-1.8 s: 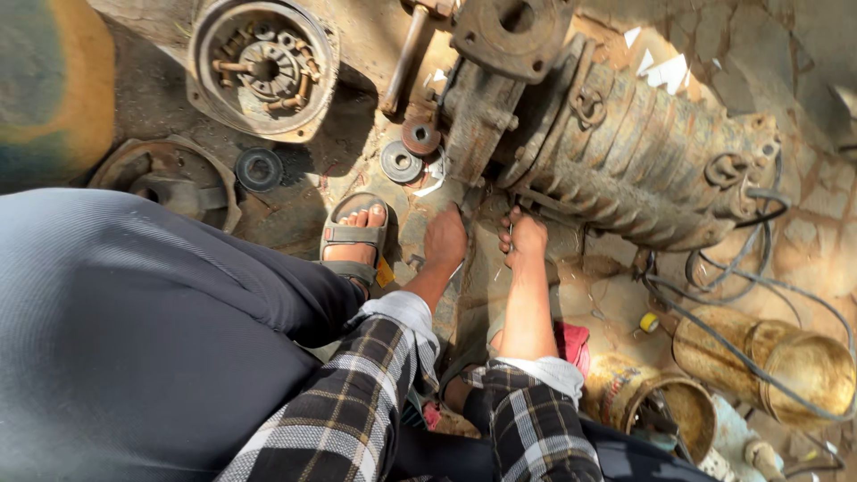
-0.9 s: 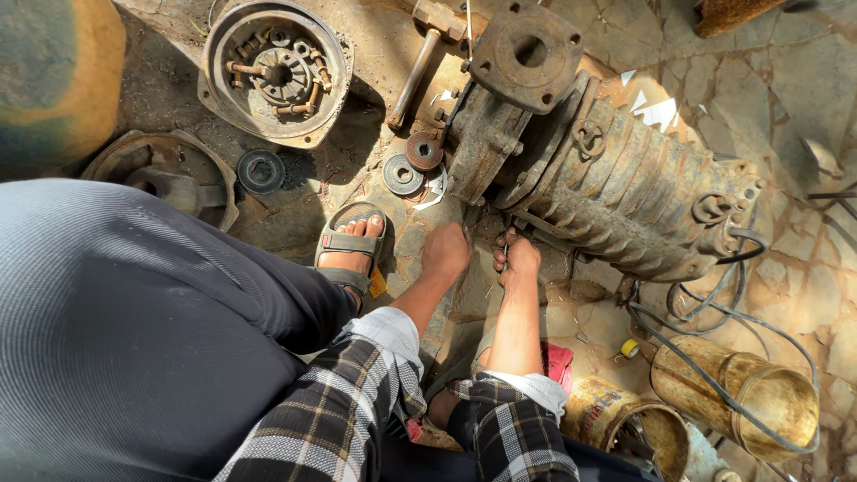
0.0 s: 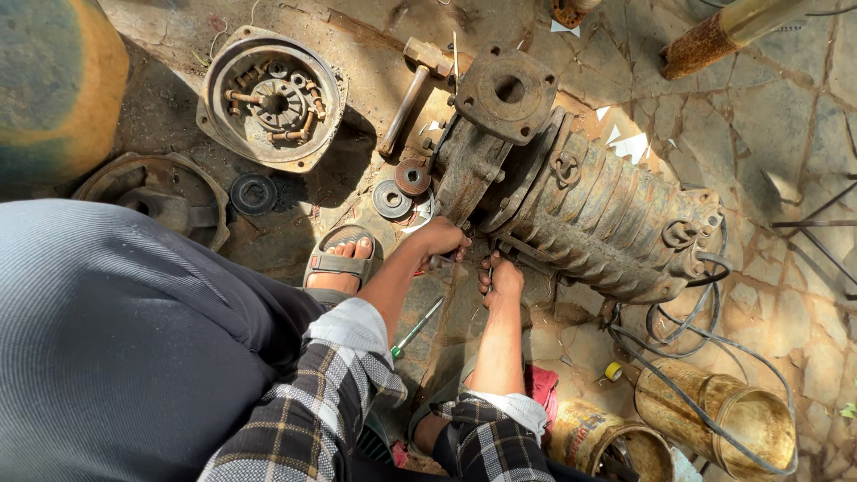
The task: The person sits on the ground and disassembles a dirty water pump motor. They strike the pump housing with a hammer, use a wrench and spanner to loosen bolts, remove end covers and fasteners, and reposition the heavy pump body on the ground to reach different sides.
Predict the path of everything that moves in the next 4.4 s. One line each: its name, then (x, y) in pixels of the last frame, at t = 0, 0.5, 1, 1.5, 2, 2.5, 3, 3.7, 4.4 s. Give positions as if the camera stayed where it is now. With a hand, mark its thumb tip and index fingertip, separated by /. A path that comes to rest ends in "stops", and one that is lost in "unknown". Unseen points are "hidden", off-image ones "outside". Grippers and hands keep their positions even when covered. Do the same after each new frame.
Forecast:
left hand: (467, 244)/(462, 253) (470, 246)/(467, 255) (438, 273)/(428, 263) (429, 281)/(420, 275) (458, 254)/(456, 246) (466, 247)/(467, 238) (460, 260)/(460, 251) (434, 287)/(431, 265) (446, 276)/(440, 261)

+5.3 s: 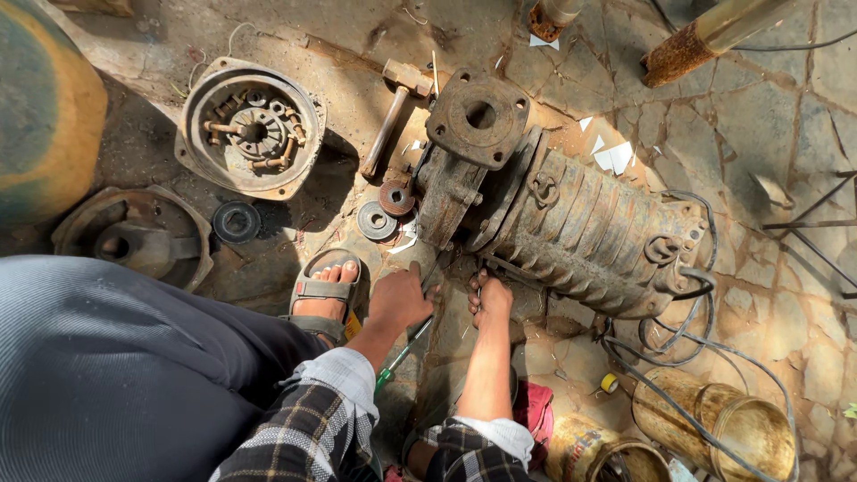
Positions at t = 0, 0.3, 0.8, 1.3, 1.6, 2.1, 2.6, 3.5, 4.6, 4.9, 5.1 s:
dark L-shaped socket wrench: (426, 278) (426, 282) (409, 281) (398, 287) (404, 277) hidden hidden hidden hidden hidden hidden
left hand: (434, 291)/(411, 278) (426, 294)/(412, 278) (415, 308)/(403, 288) (459, 266)/(451, 266) (408, 277)/(394, 275) (413, 295)/(410, 284) (433, 271)/(433, 266) (447, 263)/(421, 263) (432, 300)/(421, 292) (437, 277)/(439, 269) (432, 272)/(434, 267)

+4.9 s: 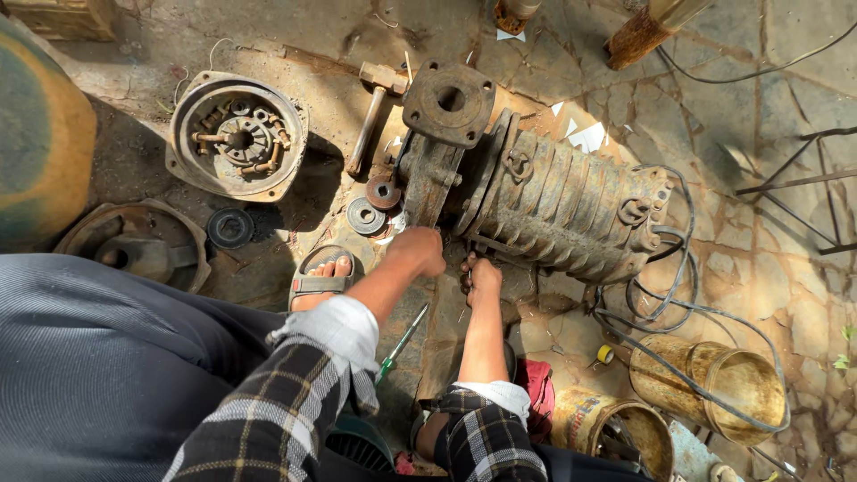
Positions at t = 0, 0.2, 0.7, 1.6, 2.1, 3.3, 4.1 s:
left hand: (428, 264)/(429, 257) (423, 260)/(425, 256) (424, 276)/(416, 266) (405, 296)/(397, 287) (425, 266)/(423, 263) (425, 291)/(413, 275) (412, 276)/(407, 279)

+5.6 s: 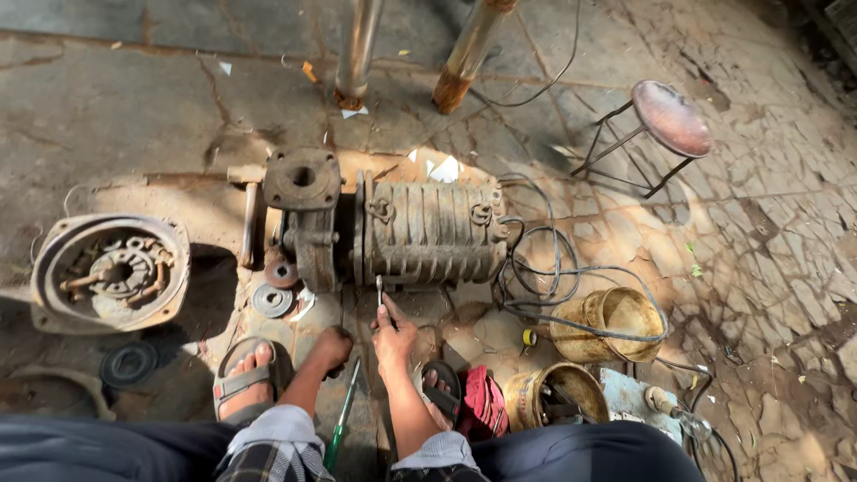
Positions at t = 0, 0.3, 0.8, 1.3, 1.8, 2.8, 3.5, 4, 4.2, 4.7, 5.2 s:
silver spanner: (380, 305) (375, 295) (374, 285) (379, 288) (385, 290) (369, 290) (393, 301) (370, 377) (367, 387) stops
dark L-shaped socket wrench: (335, 364) (331, 344) (324, 324) (298, 306) (292, 307) (307, 325) (294, 324) (292, 402) (320, 398) (335, 395) (335, 395)
left hand: (344, 335)/(343, 336) (340, 348)/(331, 360) (327, 348)/(319, 356) (311, 293)/(299, 313) (306, 293)/(297, 310) (311, 325)/(304, 320) (320, 302)/(306, 324) (307, 396)/(301, 400) (316, 433)/(310, 431) (293, 161)/(265, 161) (317, 213)/(296, 209)
right hand: (381, 308)/(383, 295) (375, 288)/(374, 274) (375, 268)/(371, 263) (378, 267)/(374, 262) (379, 270)/(374, 267) (370, 276)/(368, 272) (391, 281)/(387, 281) (383, 341)/(382, 341) (420, 304)/(422, 303) (484, 207)/(512, 202) (488, 185)/(500, 178)

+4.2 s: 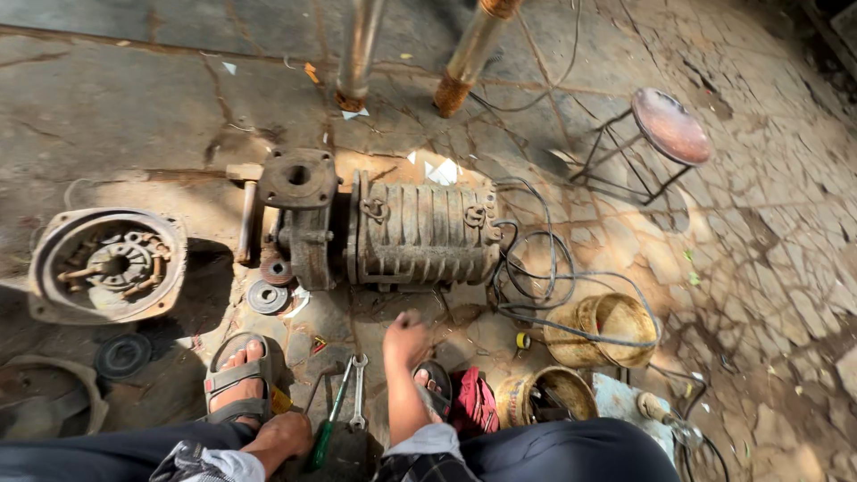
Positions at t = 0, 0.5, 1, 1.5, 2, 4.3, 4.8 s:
ribbed water pump motor: (388, 232) (385, 230) (397, 238) (415, 250) (416, 246) (440, 252) (440, 252)
small rusty bolt and sleeve: hidden hidden hidden hidden hidden (48, 276) (101, 283)
left hand: (307, 433)/(302, 431) (290, 161)/(262, 161) (312, 213)/(292, 209) (387, 312)/(365, 300) (397, 293)/(396, 274) (60, 275)/(54, 267) (75, 274)/(78, 277)
right hand: (414, 307)/(416, 306) (478, 211)/(507, 207) (484, 189)/(496, 183) (476, 205)/(500, 188) (413, 310)/(440, 298) unknown

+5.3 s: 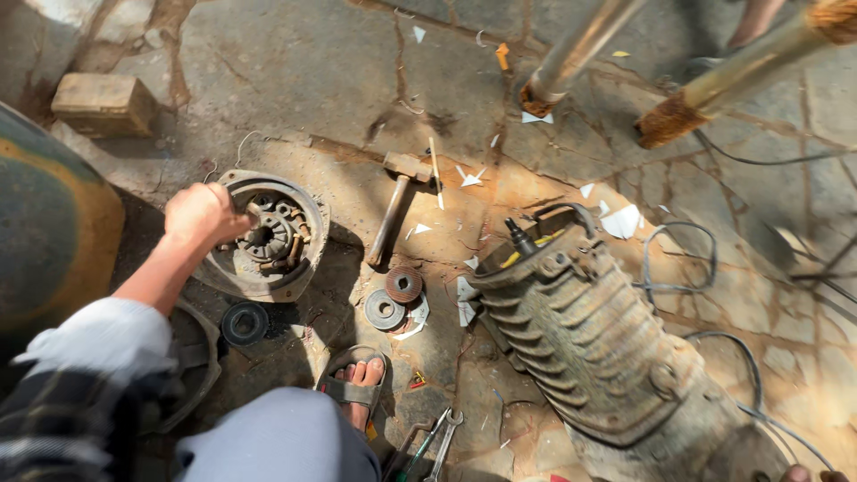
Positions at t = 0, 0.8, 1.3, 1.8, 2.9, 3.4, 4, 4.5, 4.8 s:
small rusty bolt and sleeve: (246, 222) outside (543, 397) (538, 389) (532, 372) (520, 365) (527, 336) (558, 377) (557, 378)
left hand: (257, 222)/(222, 212) outside/(655, 440) (572, 391)/(541, 364) (578, 371)/(534, 359) (560, 368)/(501, 343) (548, 346)/(506, 328) (550, 318)/(520, 353) (564, 390)/(534, 395) (564, 381)/(530, 384)
right hand: (786, 436)/(802, 439) (657, 473)/(632, 461) (557, 397)/(544, 379) (548, 375)/(511, 367) (544, 393)/(530, 371) (535, 385)/(534, 367) (550, 393)/(566, 374) (562, 394)/(564, 371) (553, 388)/(560, 378)

